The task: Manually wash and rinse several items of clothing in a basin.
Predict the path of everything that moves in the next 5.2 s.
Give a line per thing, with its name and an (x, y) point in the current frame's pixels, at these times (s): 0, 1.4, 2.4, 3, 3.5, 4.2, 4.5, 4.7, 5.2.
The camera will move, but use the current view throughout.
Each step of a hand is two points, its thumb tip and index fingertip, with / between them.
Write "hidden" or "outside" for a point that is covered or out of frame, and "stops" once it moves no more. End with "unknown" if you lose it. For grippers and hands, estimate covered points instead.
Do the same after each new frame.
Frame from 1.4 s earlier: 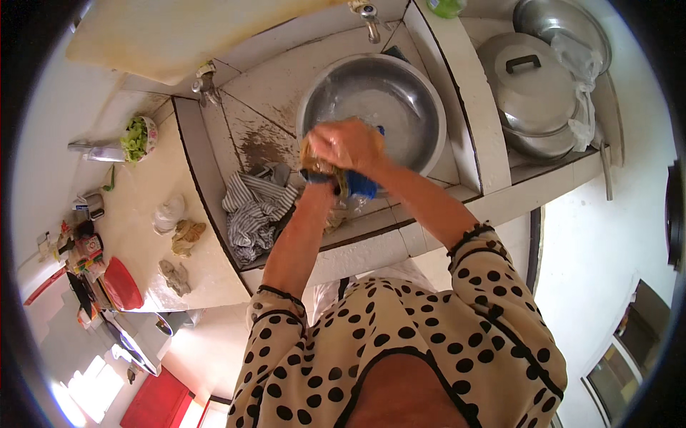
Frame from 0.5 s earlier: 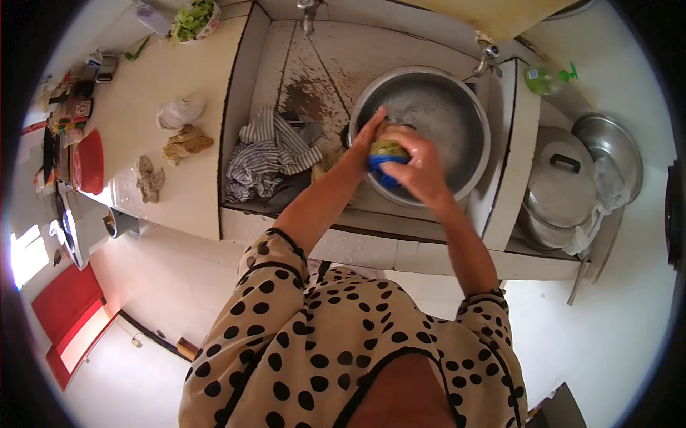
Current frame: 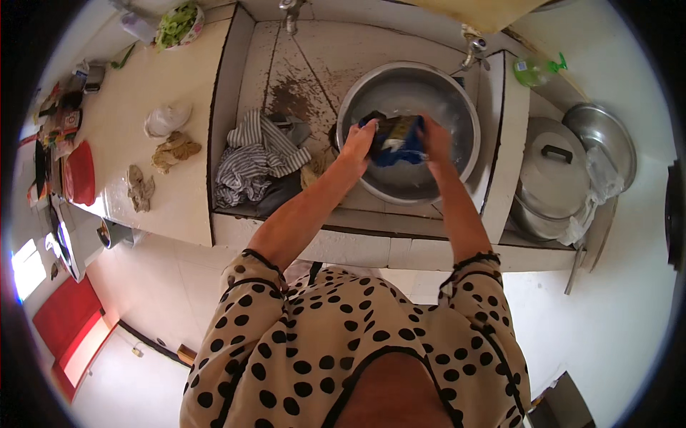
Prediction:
bundle of blue, dark patterned and orange clothes: (394, 140) (406, 153) (273, 79) (268, 79) stops
blue and white striped shirt: (255, 158) (255, 158) (255, 158) (410, 154) (426, 131) (448, 120) (425, 133) (407, 127) (426, 121)
left hand: (371, 118)/(372, 120) (407, 120)/(414, 129) (251, 54)/(253, 65) (238, 137)/(245, 129) (235, 139)/(236, 135) stops
right hand: (416, 129)/(419, 114) (421, 143)/(421, 127) (256, 179)/(251, 148) (463, 203)/(482, 161) (388, 136)/(404, 122) (488, 119)/(487, 108) (461, 140)/(472, 120) (400, 137)/(411, 115) (449, 106)/(452, 103)

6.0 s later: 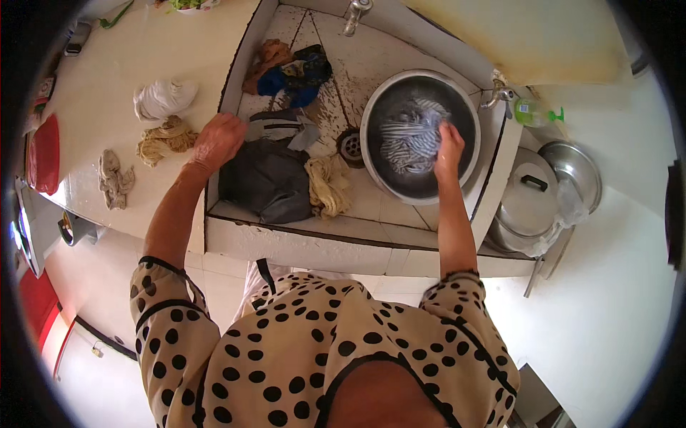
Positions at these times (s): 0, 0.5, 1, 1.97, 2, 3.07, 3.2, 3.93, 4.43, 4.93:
blue and white striped shirt: (414, 136) (412, 143) (431, 148) (447, 156) (451, 159) (436, 153) (473, 159) (513, 159) (543, 159) (422, 139)
left hand: (239, 136)/(242, 129) (238, 134)/(242, 127) (240, 135)/(243, 127) (257, 124)/(257, 118) (265, 122)/(265, 114) (426, 95)/(428, 91) (472, 90)/(475, 76) unknown
right hand: (441, 125)/(438, 122) (410, 129)/(424, 120) (456, 165)/(458, 158) (508, 162)/(503, 157) (517, 164)/(512, 158) (476, 179)/(478, 166) (532, 172)/(530, 158) unknown

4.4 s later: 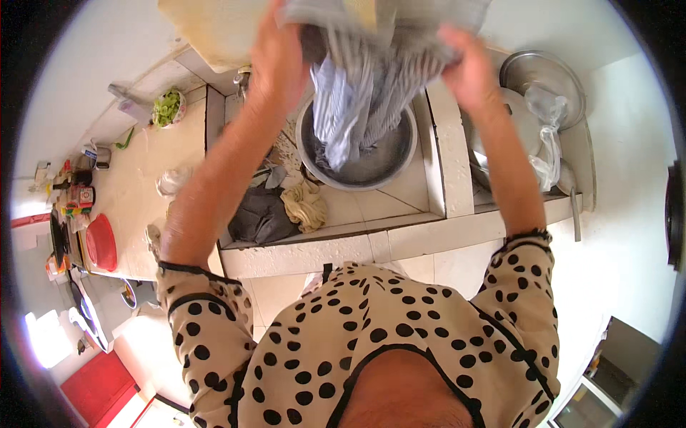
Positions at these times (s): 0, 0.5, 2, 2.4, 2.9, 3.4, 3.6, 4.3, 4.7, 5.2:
blue and white striped shirt: (367, 73) (356, 135) (351, 144) (328, 126) (352, 114) (367, 80) (373, 68) (444, 25) (360, 127) (378, 105)
left hand: (290, 36)/(299, 12) (332, 126)/(340, 104) (342, 123)/(339, 114) (361, 122)/(357, 113) (290, 213)/(291, 203) (270, 223)/(268, 218) (272, 228)/(268, 221) (275, 225)/(272, 220) (273, 226)/(269, 221) (251, 159)/(231, 138)
right hand: (443, 33)/(431, 27) (377, 127)/(370, 107) (359, 116)/(357, 109) (361, 128)/(364, 103) (383, 68)/(374, 52) unknown

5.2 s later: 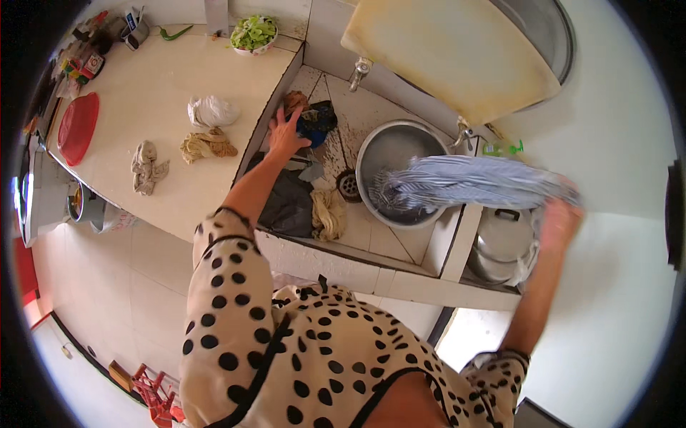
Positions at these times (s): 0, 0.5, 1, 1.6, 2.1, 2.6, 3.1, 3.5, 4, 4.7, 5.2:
bundle of blue, dark patterned and orange clothes: (313, 119) (318, 120) (293, 130) (275, 189) stops
blue and white striped shirt: (472, 183) (439, 187) (471, 181) (553, 179) (476, 170) (342, 176) (326, 187) (310, 192) (306, 194) (308, 195) (314, 219)
steel wash basin: (404, 174) (404, 174) (404, 174) (404, 174) (404, 174) (400, 171) (409, 192) (416, 210) (420, 211) (419, 172) (372, 150)
left hand: (308, 140)/(303, 108) (312, 130)/(307, 109) (270, 151)/(272, 122) (352, 214)/(373, 166) (462, 171)/(462, 157) (375, 183)/(377, 166) (360, 198)/(360, 177) (342, 201)/(343, 179) (328, 203)/(329, 181) (325, 211)/(324, 186) (330, 221)/(325, 195)
right hand: (558, 201)/(564, 183) (492, 211)/(495, 197) (549, 177)/(555, 167) unknown

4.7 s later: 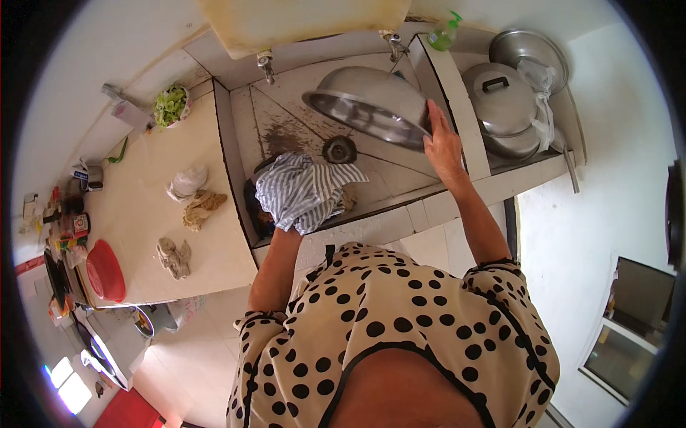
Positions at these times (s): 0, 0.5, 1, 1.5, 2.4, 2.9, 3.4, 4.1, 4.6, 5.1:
bundle of blue, dark patterned and orange clothes: (255, 205) (255, 205) (255, 205) (255, 205) (255, 205) (255, 205) (255, 205) (255, 205) (255, 205) (275, 216)
blue and white striped shirt: (300, 190) (321, 205) (330, 205) (330, 204) (331, 204) (332, 204) (331, 205) (331, 205) (337, 210) (350, 211)
steel wash basin: (371, 106) (330, 116) (298, 114) (298, 114) (309, 114) (333, 122) (324, 104) (344, 104) (312, 121) (314, 119)
left hand: (323, 193)/(309, 174) (333, 198)/(316, 180) (340, 199)/(335, 185) (338, 201)/(336, 187) unknown
right hand: (428, 135)/(432, 101) (370, 133)/(370, 131) (299, 84)/(304, 81) (276, 72)/(284, 71) (351, 123)/(356, 120) (392, 118)/(387, 113) (367, 85)/(366, 79) (393, 111)/(396, 95) (347, 126)/(344, 111) (291, 205)/(280, 204)

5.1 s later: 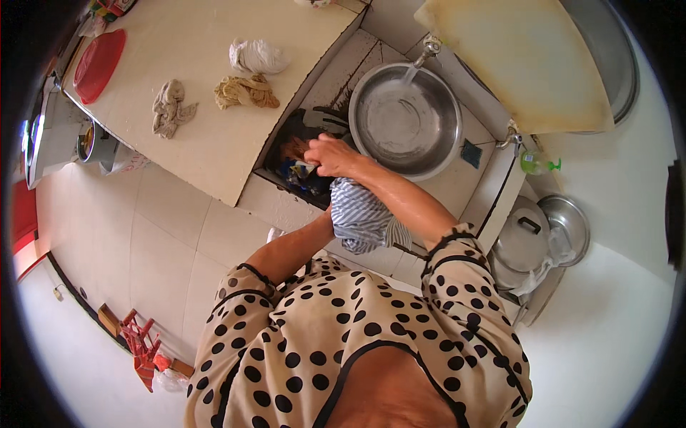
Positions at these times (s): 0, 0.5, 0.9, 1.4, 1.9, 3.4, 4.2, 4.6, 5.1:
bundle of blue, dark patterned and orange clothes: (301, 163) (408, 110) (392, 134) stops
blue and white striped shirt: (361, 216) (343, 175) (336, 154) (329, 149) (330, 152) (326, 161) stops
left hand: (362, 187)/(378, 183) (334, 148)/(341, 137) (307, 137)/(298, 128) (296, 140)/(284, 127) (333, 164)/(334, 139) (242, 184)/(234, 176) (251, 181)/(242, 171) stops
right hand: (323, 167)/(316, 157) (448, 141)/(456, 135) (402, 194)/(400, 184) (412, 239)/(410, 230) (422, 247)/(419, 239) (374, 240)/(376, 240) stops

